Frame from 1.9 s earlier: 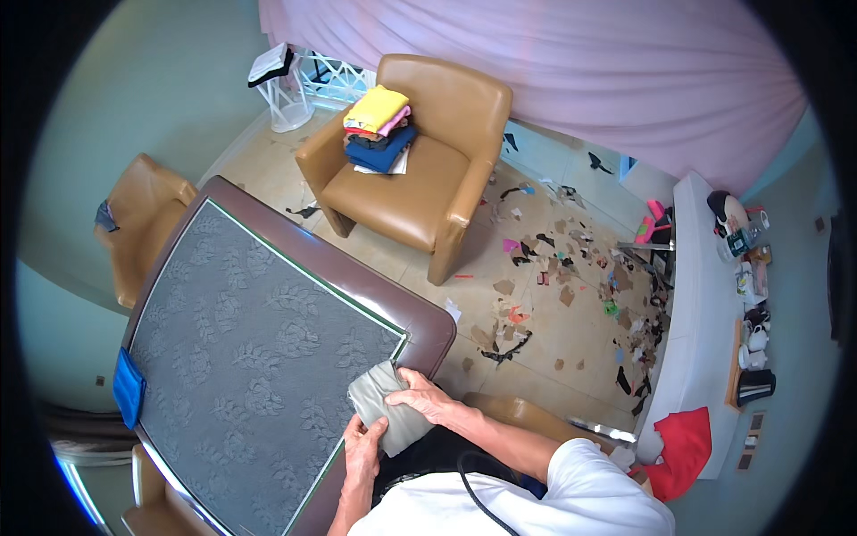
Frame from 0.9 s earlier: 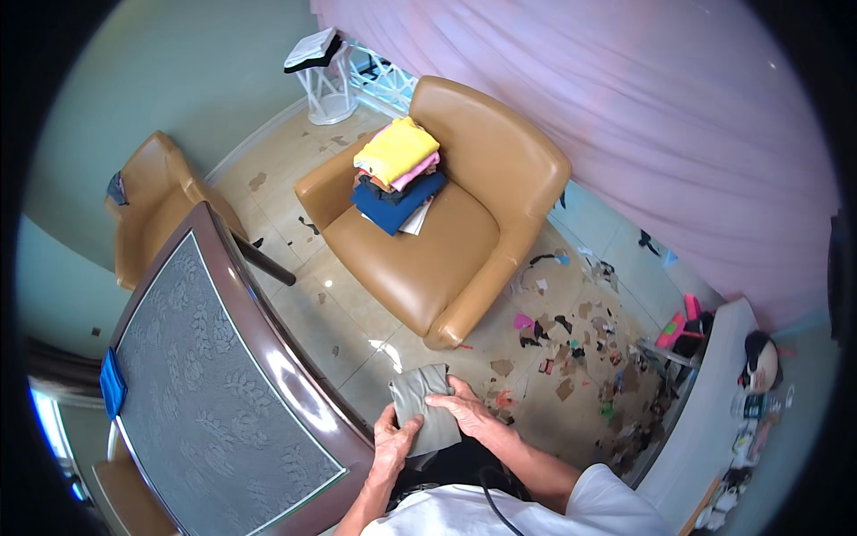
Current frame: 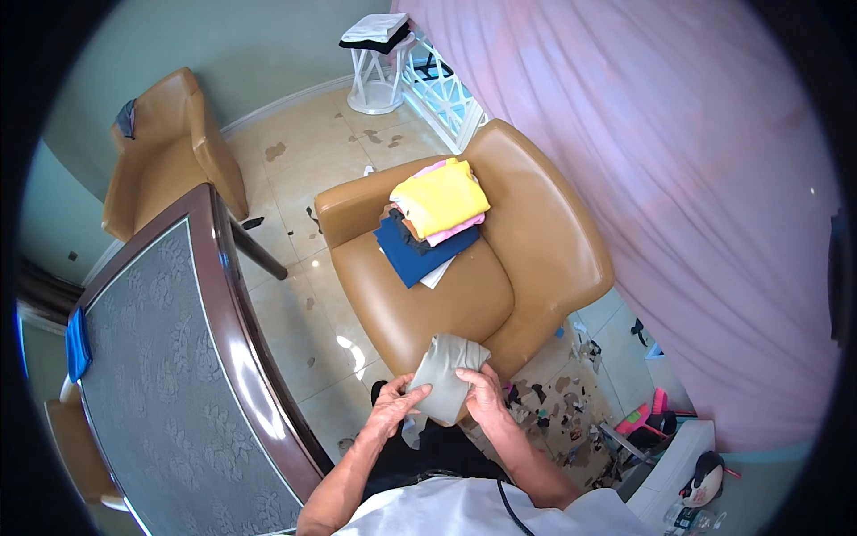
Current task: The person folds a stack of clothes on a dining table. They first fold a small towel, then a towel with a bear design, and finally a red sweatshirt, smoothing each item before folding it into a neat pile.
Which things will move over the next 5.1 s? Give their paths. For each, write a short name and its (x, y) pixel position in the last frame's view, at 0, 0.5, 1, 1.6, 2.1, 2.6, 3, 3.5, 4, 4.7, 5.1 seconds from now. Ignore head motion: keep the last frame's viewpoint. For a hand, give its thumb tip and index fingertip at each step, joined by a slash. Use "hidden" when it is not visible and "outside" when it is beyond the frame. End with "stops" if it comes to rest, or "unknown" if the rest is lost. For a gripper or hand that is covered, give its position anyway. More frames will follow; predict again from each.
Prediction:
folded grey garment: (447, 377) (453, 297) (448, 193) (431, 185) (430, 198) (435, 184) stops
left hand: (429, 388)/(425, 378) (428, 313)/(411, 304) (422, 219)/(397, 196) (421, 210)/(418, 190) (429, 219)/(423, 201) (431, 222)/(423, 199) (423, 300)/(405, 294) (389, 413)/(379, 413) (337, 492)/(329, 494) (329, 498)/(325, 498) (331, 501)/(329, 503)
right hand: (458, 372)/(459, 354) (461, 299)/(458, 283) (469, 224)/(473, 221) (431, 197)/(432, 178) (434, 210)/(434, 193) (437, 202)/(437, 182) (425, 258)/(422, 243) (387, 396)/(382, 394) (326, 458)/(322, 457) (327, 466)/(325, 466) (331, 473)/(329, 474)

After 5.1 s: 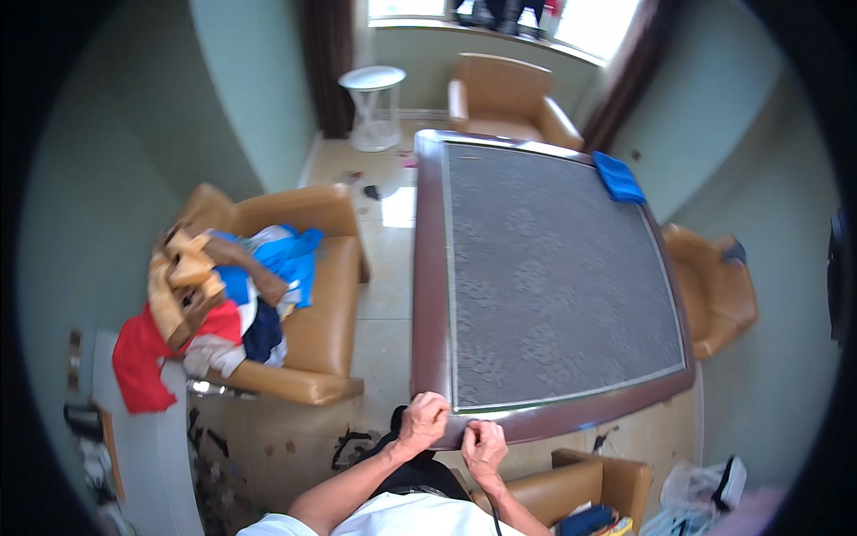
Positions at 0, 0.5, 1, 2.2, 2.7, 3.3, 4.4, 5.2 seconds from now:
yellow and brown bear fleece top: (186, 279) (186, 279) (186, 279) (182, 280) (191, 286) (259, 297) (585, 327) (584, 319)
red sweatshirt: (147, 355) (147, 355) (147, 355) (147, 355) (156, 353) (207, 345) (470, 296) (476, 297)
left hand: (442, 409)/(444, 408) (441, 403)/(441, 402) (363, 380)/(364, 378) (178, 335)/(165, 352) (215, 335)/(204, 339) (284, 343)/(252, 311) (487, 367)/(489, 333) (439, 342)/(438, 313)
right hand: (471, 427)/(472, 427) (476, 427)/(478, 427) (449, 401)/(451, 399) (365, 363)/(366, 365) (339, 354)/(344, 351) (297, 293)/(283, 290) (560, 383)/(567, 387) (557, 387)/(562, 396)

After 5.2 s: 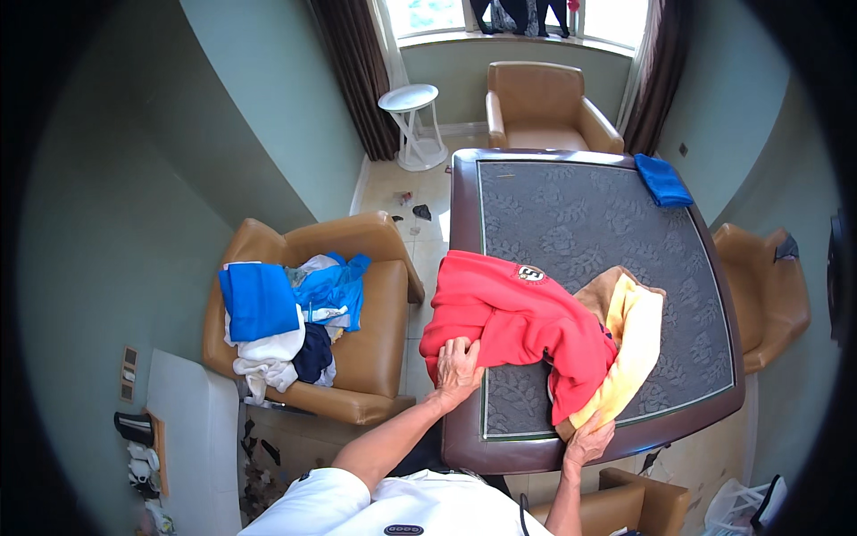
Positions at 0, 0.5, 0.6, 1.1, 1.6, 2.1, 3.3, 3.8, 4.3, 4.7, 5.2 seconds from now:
yellow and brown bear fleece top: (624, 342) (634, 364) (637, 365) (617, 352) (611, 344) (606, 364) (586, 395) (589, 382) (575, 366) (553, 372) (557, 383)
red sweatshirt: (516, 322) (514, 324) (513, 324) (514, 304) (553, 190) (545, 217) stops
left hand: (480, 367)/(478, 339) (488, 361)/(488, 349) (488, 356)/(489, 344) (482, 261)/(492, 249) (549, 130)/(551, 123) (538, 282)/(561, 255) (528, 246)/(540, 247) (540, 406)/(563, 396) (534, 349)/(538, 346) (470, 341)/(470, 335) (509, 393)/(514, 370)
right hand: (599, 411)/(604, 419) (609, 439)/(610, 445) (609, 441)/(610, 446) (580, 411)/(594, 416) (561, 370)/(572, 374) (546, 385)/(558, 390) (539, 456)/(546, 466) (543, 430)/(551, 443) (541, 413)/(547, 423) (537, 418)/(541, 429) (557, 421)/(556, 423)

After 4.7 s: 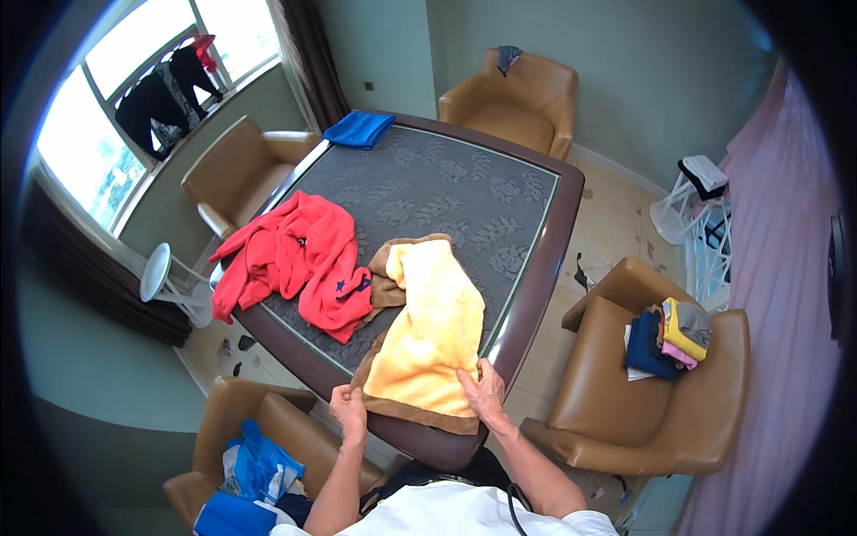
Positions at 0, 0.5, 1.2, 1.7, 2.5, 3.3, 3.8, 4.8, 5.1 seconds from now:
yellow and brown bear fleece top: (428, 335) (436, 339) (420, 347) (427, 352) (427, 341) (445, 347) (441, 341) (495, 197) (491, 215)
left hand: (359, 388)/(354, 384) (419, 386)/(399, 370) (451, 385)/(421, 371) (454, 378)/(426, 361) (445, 335)/(438, 336) (497, 329)/(475, 326) (406, 370)/(389, 374) (483, 154)/(465, 147) (481, 262)/(464, 263)
right hand: (459, 372)/(474, 372) (472, 356)/(476, 357) (462, 330)/(458, 326) (471, 341)/(469, 331) (458, 302)/(445, 301) (447, 302)/(430, 299) (477, 291)/(471, 288) (525, 161)/(519, 158) (522, 177)/(520, 174)

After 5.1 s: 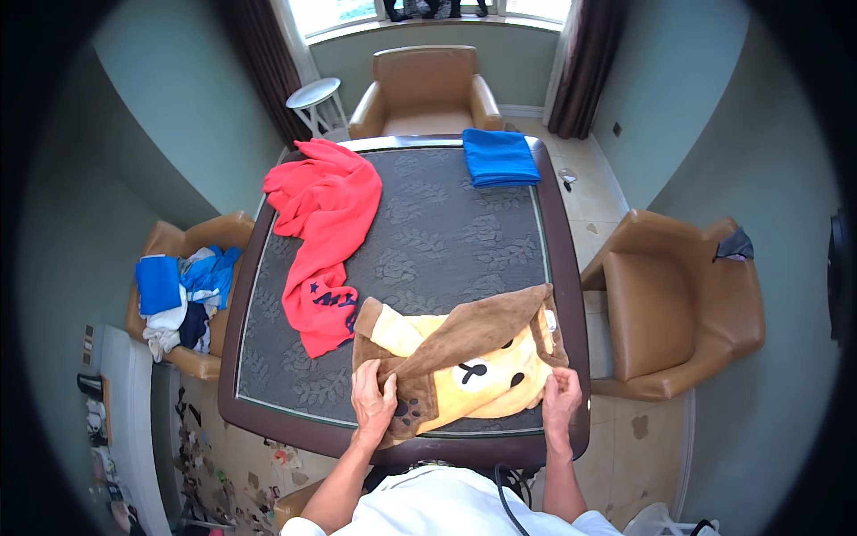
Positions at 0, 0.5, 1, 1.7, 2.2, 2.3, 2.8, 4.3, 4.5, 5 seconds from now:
left hand: (393, 378)/(379, 362) (403, 374)/(394, 349) (376, 285)/(360, 268) (367, 368)/(362, 352) (380, 424)/(370, 417) (388, 438)/(375, 427) (390, 440)/(385, 433) (394, 394)/(393, 385) (400, 410)/(394, 396) (387, 453)/(381, 429)
right hand: (549, 376)/(554, 370) (479, 342)/(470, 309) (496, 280)/(498, 266) (505, 331)/(508, 312) (562, 354)/(570, 346) (570, 374)/(579, 369) (525, 395)/(537, 384) (519, 382)/(524, 371) (513, 405)/(518, 388) (489, 410)/(496, 403)

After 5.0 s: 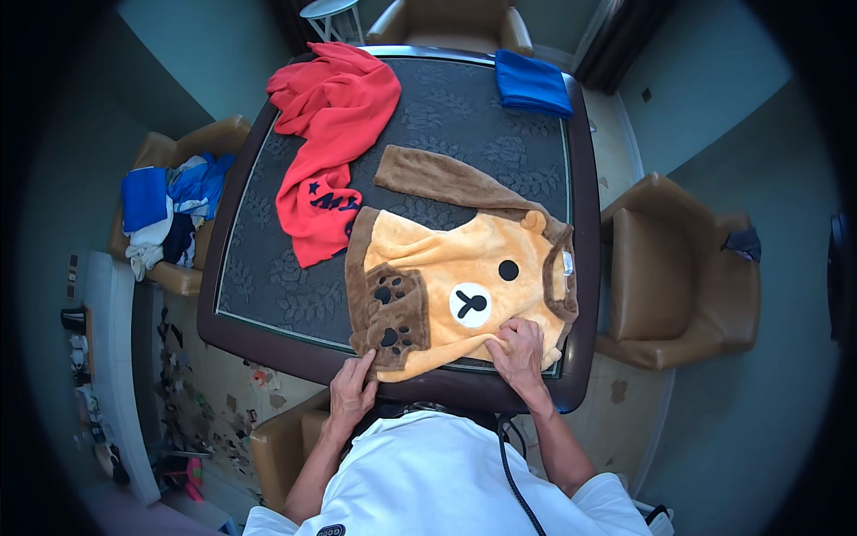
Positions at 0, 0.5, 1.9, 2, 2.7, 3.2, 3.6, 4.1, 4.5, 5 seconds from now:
left hand: (374, 381)/(370, 354) (350, 349)/(351, 345) (350, 243)/(352, 234) (350, 241)/(351, 228) (403, 193)/(409, 178) (385, 285)/(391, 269) (397, 277)/(389, 252) (459, 361)/(468, 334) (455, 354)/(465, 336) (455, 331)/(457, 318)
right hand: (488, 344)/(497, 338) (491, 346)/(498, 340) (485, 235)/(484, 228) (491, 228)/(489, 215) (522, 206)/(519, 196) (528, 272)/(523, 260) (532, 277)/(538, 260) (555, 360)/(560, 343) (544, 346)/(551, 337) (523, 313)/(534, 300)

